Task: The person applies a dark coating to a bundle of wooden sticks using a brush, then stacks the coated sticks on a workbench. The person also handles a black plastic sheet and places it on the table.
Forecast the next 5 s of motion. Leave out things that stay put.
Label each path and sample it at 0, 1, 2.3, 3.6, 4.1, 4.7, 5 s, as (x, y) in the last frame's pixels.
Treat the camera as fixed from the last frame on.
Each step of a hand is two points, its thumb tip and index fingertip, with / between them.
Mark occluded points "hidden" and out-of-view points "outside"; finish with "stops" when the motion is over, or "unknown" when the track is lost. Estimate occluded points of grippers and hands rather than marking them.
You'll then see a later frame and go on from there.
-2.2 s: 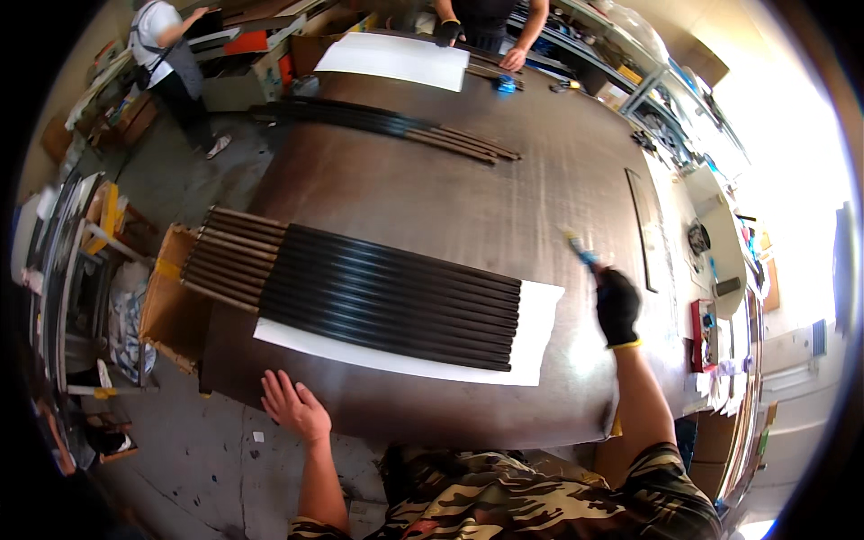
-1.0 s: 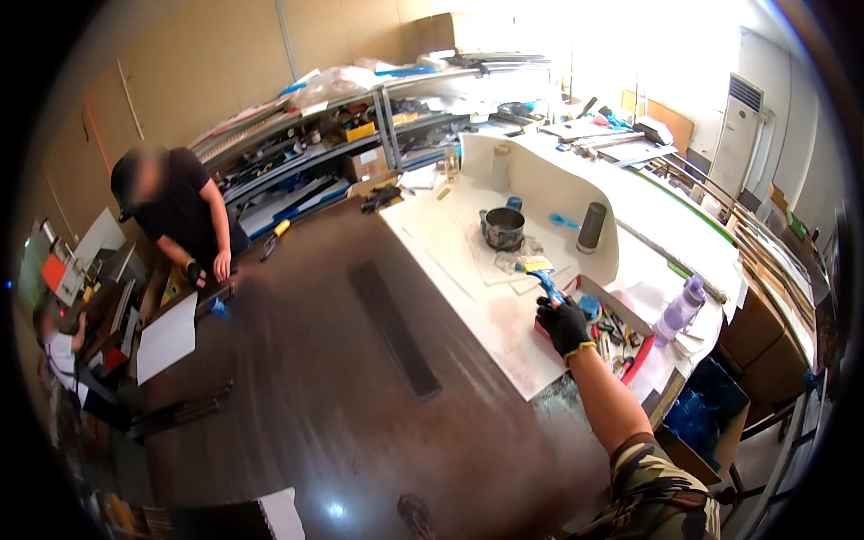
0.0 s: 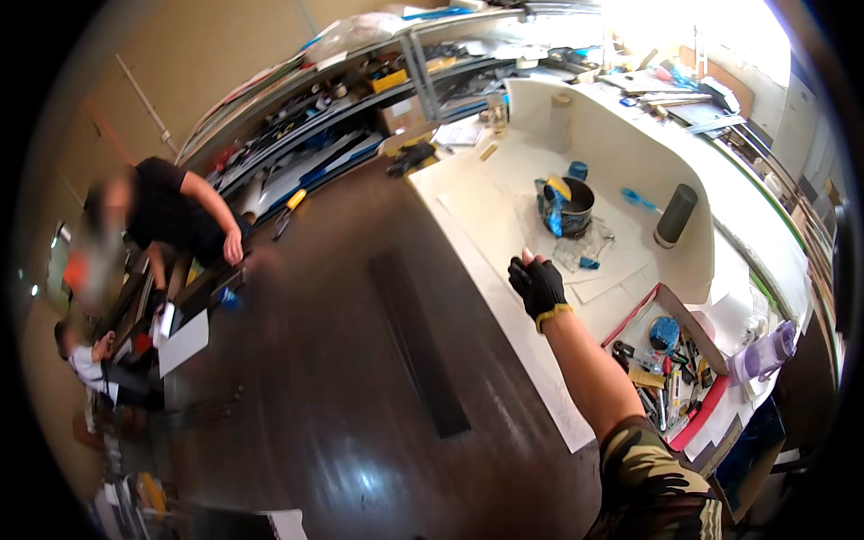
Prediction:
black adhesive strip: hidden (404, 342) (399, 336) (389, 328) (408, 383) (390, 377) (356, 400)
black adhesive strip: hidden hidden hidden hidden (424, 373) (413, 370) (402, 358)
left hand: outside (443, 413)/(397, 409) (430, 415)/(396, 412) (381, 382)/(379, 384) (425, 446)/(418, 439) (395, 434)/(383, 433) (361, 455)/(369, 451)
right hand: (527, 250)/(524, 252) (495, 468)/(496, 457) (497, 467)/(497, 459) (498, 468)/(498, 460) (448, 437)/(445, 448) (437, 435)/(444, 439) (453, 401)/(476, 388)

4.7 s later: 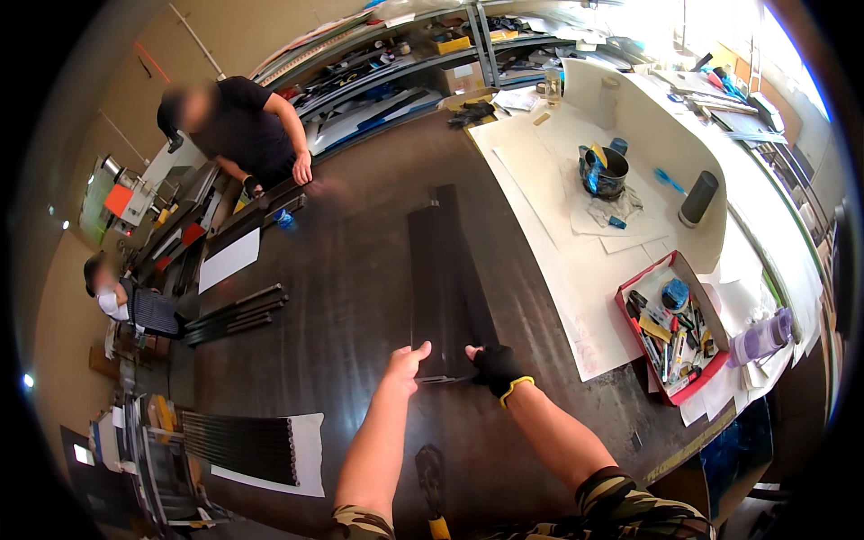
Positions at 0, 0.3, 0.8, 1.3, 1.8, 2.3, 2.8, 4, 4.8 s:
black adhesive strip: (435, 292) (406, 299) (423, 383) (326, 436) (273, 493) (314, 495) (290, 480) (271, 489) (285, 487)
black adhesive strip: (455, 290) (449, 274) (399, 320) (399, 320) (399, 320) (390, 308) (422, 300) stops
white backing paper strip: hidden hidden hidden hidden hidden hidden (173, 452) (228, 495) (245, 489)
left hand: (429, 344)/(415, 347) (398, 352)/(405, 351) (405, 462)/(414, 445) (344, 526)/(342, 501) (217, 486)/(228, 483) (197, 480)/(202, 486) (198, 473)/(204, 481) (201, 484)/(208, 471) (219, 474)/(218, 472)
right hand: (467, 350)/(471, 357) (487, 319)/(508, 313) (458, 348)/(436, 357) (275, 431)/(265, 426) (238, 483)/(255, 479) (370, 387)/(382, 366) (340, 397)/(344, 374) (271, 507)/(277, 492) (332, 497)/(341, 495)

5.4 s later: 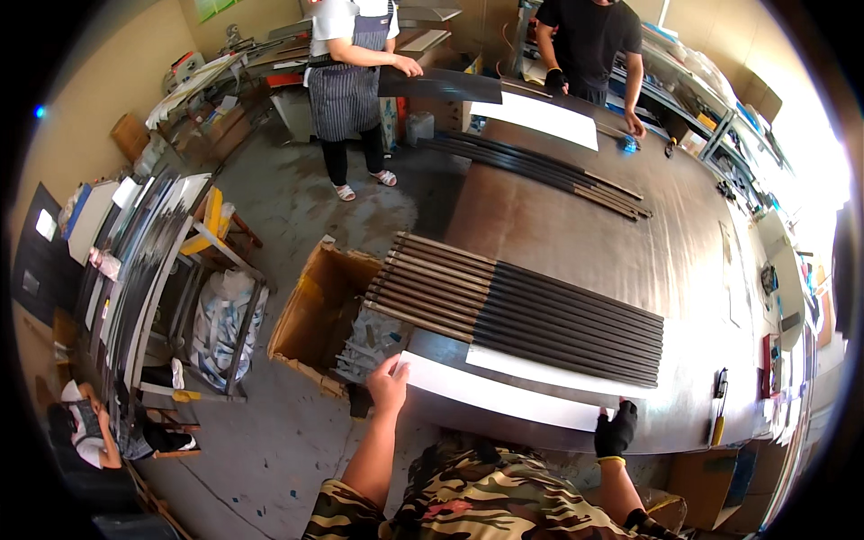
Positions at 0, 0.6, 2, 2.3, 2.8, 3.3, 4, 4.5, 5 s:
black adhesive strip: (502, 401) (505, 400) (505, 400) (505, 400) (503, 393) (480, 407) (493, 395) (517, 384) (529, 385)
white backing paper strip: (502, 398) (505, 401) (549, 410) (616, 446) outside hidden hidden hidden hidden
left hand: (407, 366)/(398, 357) (408, 368)/(401, 356) (447, 373)/(429, 363) (462, 363)/(445, 353) (553, 430)/(564, 391) (564, 449)/(571, 442) (597, 426)/(591, 424) (574, 446)/(578, 417) (430, 347)/(433, 346)
right hand: (601, 412)/(616, 401) (442, 419)/(440, 391) (480, 424)/(475, 408) (651, 474)/(653, 470) outside (642, 454)/(645, 441) (631, 434)/(643, 412) (629, 399)/(628, 393) (644, 410)/(643, 410)

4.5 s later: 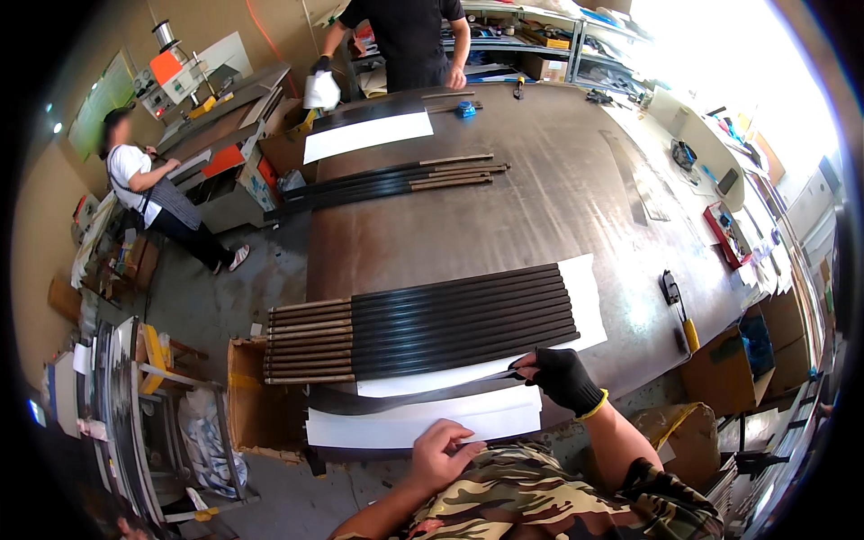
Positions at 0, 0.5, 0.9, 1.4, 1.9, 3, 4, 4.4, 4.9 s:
black adhesive strip: (419, 400) (437, 392) (433, 305) (462, 284) (457, 287) (453, 286) stops
left hand: (480, 444)/(470, 416) (314, 404)/(317, 402) (309, 328)/(307, 323) (360, 287)/(356, 288) (354, 286)/(348, 287) (360, 303)/(343, 297) (349, 284)/(334, 274) (358, 300)/(341, 293) (359, 304)/(344, 296)
right hand: (522, 375)/(518, 369) (560, 371)/(560, 371) (566, 292)/(568, 286) (563, 262)/(568, 266) (564, 282)/(561, 278) (562, 275)/(565, 278) stops

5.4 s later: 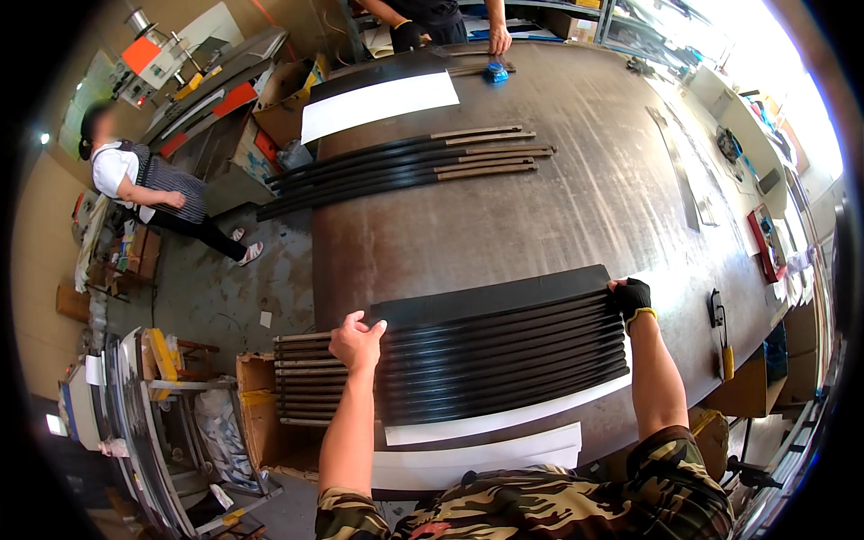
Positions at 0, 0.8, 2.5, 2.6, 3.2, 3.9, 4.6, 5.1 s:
black adhesive strip: (475, 470) (457, 459) (454, 451) (454, 451) (451, 467) (469, 471) (488, 305) (494, 301)
white backing paper strip: (475, 467) (450, 458) (629, 395) (662, 383) (709, 481) hidden hidden hidden
left hand: (379, 325)/(359, 317) (347, 448)/(335, 441) (393, 466)/(374, 460) (391, 467)/(372, 460) (532, 476)/(541, 465) (483, 504)/(487, 479) (349, 347)/(348, 343) (381, 316)/(374, 316)
right hand: (609, 283)/(611, 286) (448, 478)/(439, 467) (636, 443)/(635, 436) (671, 432)/(670, 426) (692, 455)/(694, 448) (585, 465)/(583, 460) (632, 290)/(631, 287) (617, 289)/(616, 290)

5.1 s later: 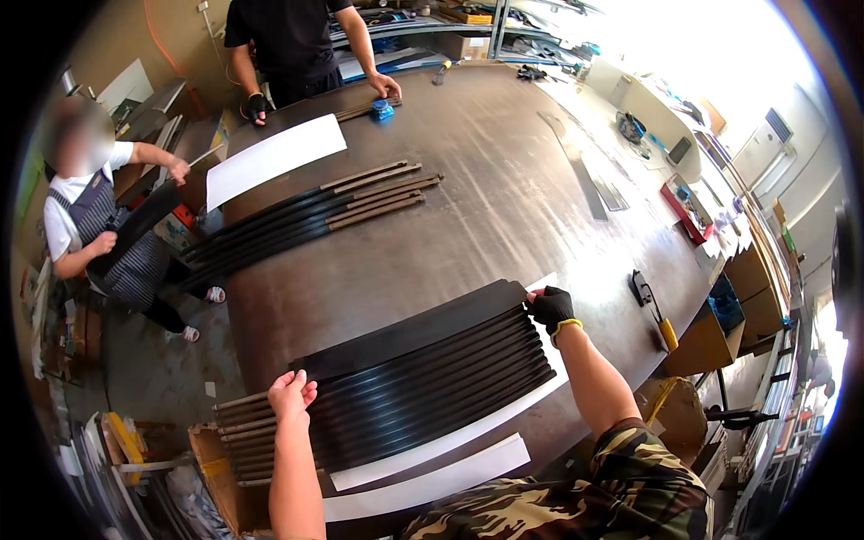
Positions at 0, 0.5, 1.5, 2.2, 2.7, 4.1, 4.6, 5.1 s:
black adhesive strip: (409, 335) (408, 335) (405, 339) (404, 341) (401, 341) (396, 348) stops
black adhesive strip: (428, 489) (428, 489) (428, 489) (428, 489) (428, 489) (410, 485) stops
left hand: (302, 370)/(296, 371) (289, 378)/(285, 378) (300, 386)/(287, 382) (303, 388)/(288, 383) (407, 392)/(393, 367) (319, 500)/(298, 499) stops
right hand: (528, 296)/(528, 297) (529, 312)/(522, 303) (526, 301)/(529, 303) (523, 301)/(527, 303) (412, 379)/(400, 356) (377, 514)/(356, 503) stops

